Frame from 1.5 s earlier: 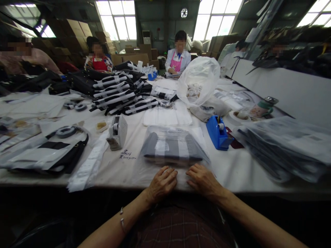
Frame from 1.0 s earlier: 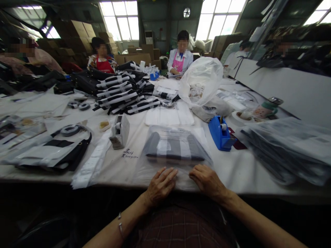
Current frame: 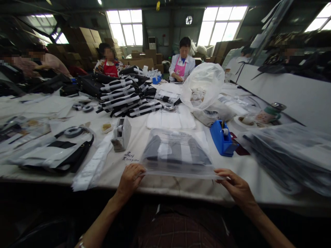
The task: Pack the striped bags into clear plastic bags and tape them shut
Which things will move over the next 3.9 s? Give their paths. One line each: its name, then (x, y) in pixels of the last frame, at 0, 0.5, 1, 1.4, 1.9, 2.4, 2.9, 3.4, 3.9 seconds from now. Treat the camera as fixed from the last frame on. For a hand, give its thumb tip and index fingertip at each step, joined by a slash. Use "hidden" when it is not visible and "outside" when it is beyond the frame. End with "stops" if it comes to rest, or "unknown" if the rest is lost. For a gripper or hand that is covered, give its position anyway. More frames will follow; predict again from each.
left hand: (144, 171)/(145, 173) (143, 153)/(144, 158) (139, 156)/(139, 161) (142, 166)/(141, 169) (140, 167)/(141, 168) (142, 150)/(143, 152) (142, 153)/(144, 155) (190, 179)/(187, 158) (187, 177)/(186, 159)
right hand: (218, 178)/(217, 176) (212, 160)/(212, 166) (211, 162)/(212, 168) (214, 166)/(215, 169) (217, 173)/(221, 171) (216, 162)/(218, 162) (206, 161)/(209, 163) (208, 162)/(210, 163) (192, 174)/(187, 160)

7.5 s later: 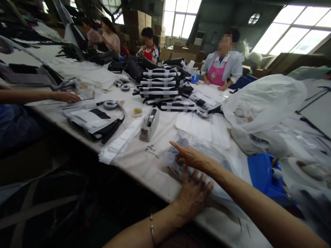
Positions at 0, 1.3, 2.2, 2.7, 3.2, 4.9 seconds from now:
striped bag packed in clear plastic: (199, 165) (202, 168) (198, 163) (202, 167) (319, 230) hidden
strip of clear tape: (173, 146) (210, 158) hidden hidden hidden hidden
left hand: (212, 205)/(214, 183) (209, 204)/(214, 182) (181, 150)/(176, 140) (189, 148)/(184, 147) unknown
right hand: (181, 162)/(171, 142) (220, 179)/(214, 162) (206, 163)/(204, 152) (203, 183)/(208, 165) outside (247, 137)/(245, 140)

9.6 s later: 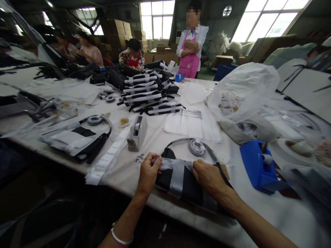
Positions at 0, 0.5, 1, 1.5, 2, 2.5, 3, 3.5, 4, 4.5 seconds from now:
small clear plastic sleeve: (175, 167) (175, 173) (174, 174) (174, 180) stops
left hand: (163, 158)/(162, 160) (162, 161)/(162, 162) (162, 159)/(160, 160) (189, 143)/(189, 141) (182, 134)/(183, 130) (182, 124)/(183, 125) (185, 125)/(184, 126) (185, 129)/(183, 127) (187, 125)/(188, 127) (175, 126)/(175, 127)
right hand: (195, 169)/(194, 171) (182, 171)/(183, 176) (194, 166)/(191, 167) (217, 133)/(217, 134) (241, 127)/(240, 131) (193, 130)/(194, 127) (191, 127)/(192, 128) (190, 130)/(193, 130) (192, 129)/(193, 128) (214, 136)/(211, 137)

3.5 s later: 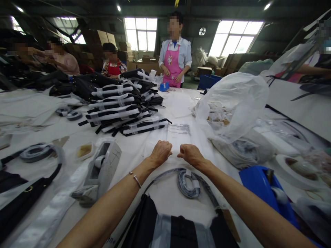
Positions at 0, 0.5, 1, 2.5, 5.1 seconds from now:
large clear plastic bag: (176, 141) (177, 141) (180, 144) (188, 149) outside
left hand: (172, 154)/(169, 151) (174, 150)/(175, 151) (159, 151)/(159, 152) (162, 147)/(162, 146) outside
right hand: (179, 156)/(181, 154) (180, 154)/(181, 152) (209, 162)/(205, 162) (223, 158)/(230, 158) unknown

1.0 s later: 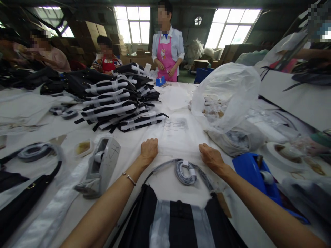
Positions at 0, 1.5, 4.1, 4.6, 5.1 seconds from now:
black striped bag with coiled strap: (180, 223) (180, 223) (180, 223) (187, 221) (195, 219)
large clear plastic bag: (177, 136) (184, 141) (175, 232) (186, 246) outside
left hand: (156, 144)/(157, 146) (160, 141)/(160, 140) outside/(107, 241) unknown
right hand: (204, 152)/(201, 152) (218, 147)/(224, 148) unknown

